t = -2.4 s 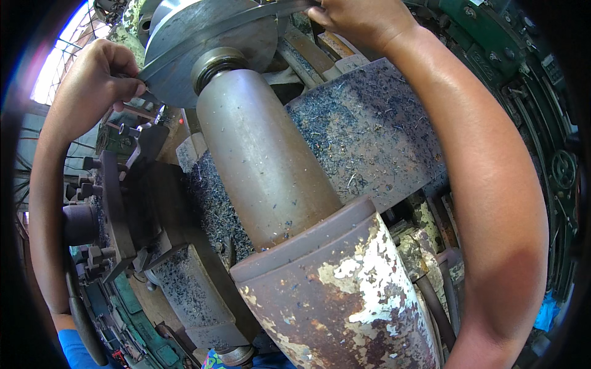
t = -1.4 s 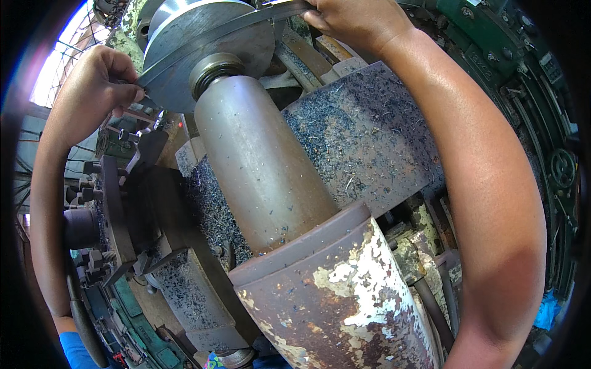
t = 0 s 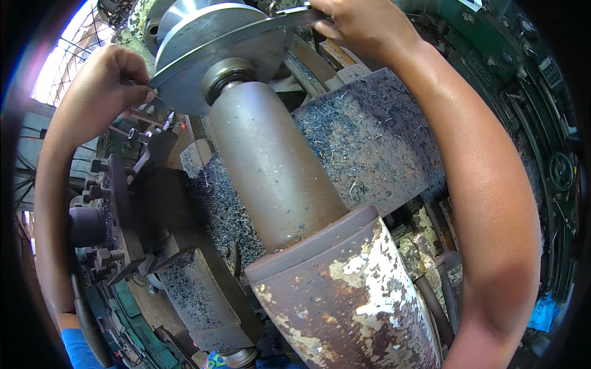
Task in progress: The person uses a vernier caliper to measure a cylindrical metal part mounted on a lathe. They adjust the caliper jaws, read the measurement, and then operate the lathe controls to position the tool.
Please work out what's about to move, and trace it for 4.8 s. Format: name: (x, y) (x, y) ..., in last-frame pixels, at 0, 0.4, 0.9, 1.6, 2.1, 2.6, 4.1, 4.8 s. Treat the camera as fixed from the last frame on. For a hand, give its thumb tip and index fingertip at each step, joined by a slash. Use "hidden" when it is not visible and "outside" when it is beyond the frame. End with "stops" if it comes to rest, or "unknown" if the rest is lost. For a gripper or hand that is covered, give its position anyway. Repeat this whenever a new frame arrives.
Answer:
steel vernier caliper: (248, 31) (244, 1) hidden hidden hidden hidden hidden outside
left hand: (141, 95)/(141, 94) (116, 86)/(112, 87) unknown
right hand: (321, 17)/(322, 12) (359, 0)/outside unknown

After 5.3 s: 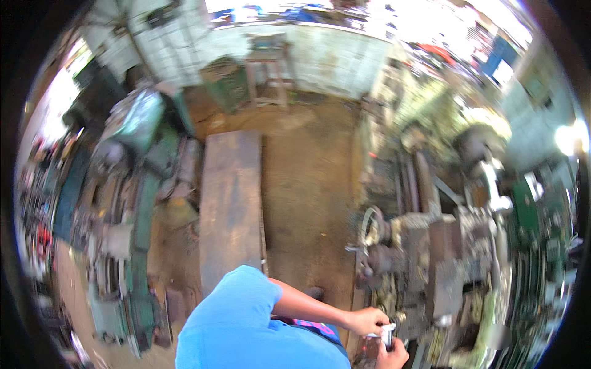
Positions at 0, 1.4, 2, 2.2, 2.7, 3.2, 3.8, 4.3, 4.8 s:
steel vernier caliper: (388, 340) (377, 334) (362, 324) (362, 324) (361, 322) (363, 322) (362, 320) (355, 315) (352, 318)
left hand: (381, 335)/(381, 333) (375, 332)/(374, 325) (361, 322)/(357, 312) (362, 315)/(356, 312) (357, 308)/(353, 309) (359, 313)/(353, 308) (356, 314)/(351, 305) (351, 314)/(349, 301) (350, 318)/(349, 310)
right hand: (382, 340)/(392, 338) (375, 342)/(380, 340) (356, 331)/(364, 323) (356, 331)/(362, 320) (363, 330)/(370, 321) (360, 330)/(367, 320) (358, 328)/(364, 319) (350, 325)/(355, 315) (346, 330)/(353, 319)

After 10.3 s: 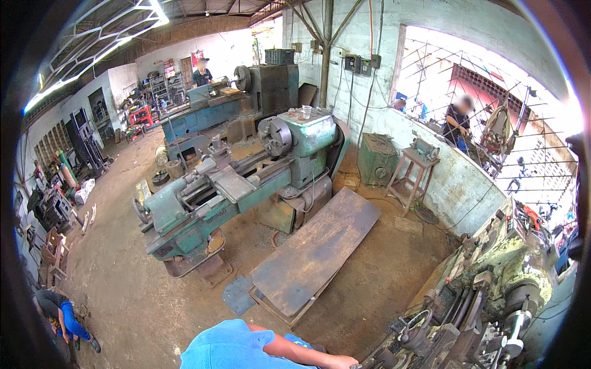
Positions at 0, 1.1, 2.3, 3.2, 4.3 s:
steel vernier caliper: (356, 367) outside (367, 315) (424, 306) (417, 265)
left hand: outside outside (360, 315)/(368, 308) (418, 301)/(424, 297) (409, 259)/(411, 259)
right hand: outside outside (369, 310)/(367, 315) (427, 308)/(428, 311) (421, 258)/(424, 265)

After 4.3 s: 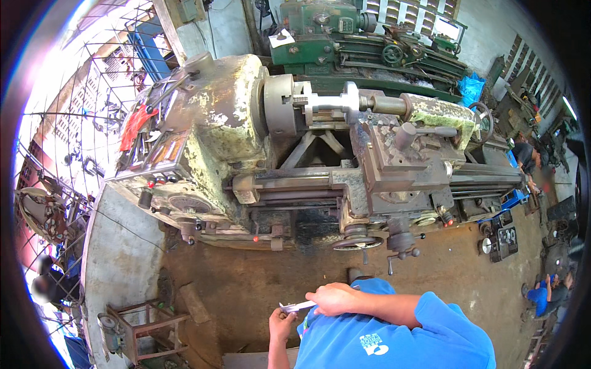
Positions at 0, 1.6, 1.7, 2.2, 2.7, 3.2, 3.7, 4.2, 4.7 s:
steel vernier caliper: (307, 304) (402, 138) (407, 114) (400, 114) (406, 116) (369, 131) (364, 155) (355, 168) (357, 161)
left hand: (294, 313)/(290, 310) (328, 226)/(326, 232) (325, 242)/(324, 242) (294, 240)/(293, 239) (292, 231)/(291, 231) (304, 232)/(302, 232) (308, 240)/(306, 239) stops
right hand: (317, 313)/(317, 302) (426, 166)/(427, 166) (432, 131)/(433, 129) (422, 116)/(422, 114) (428, 116)/(428, 114) (373, 164)/(375, 154) (354, 170)/(355, 167) (349, 183)/(349, 180) (351, 172)/(351, 168)

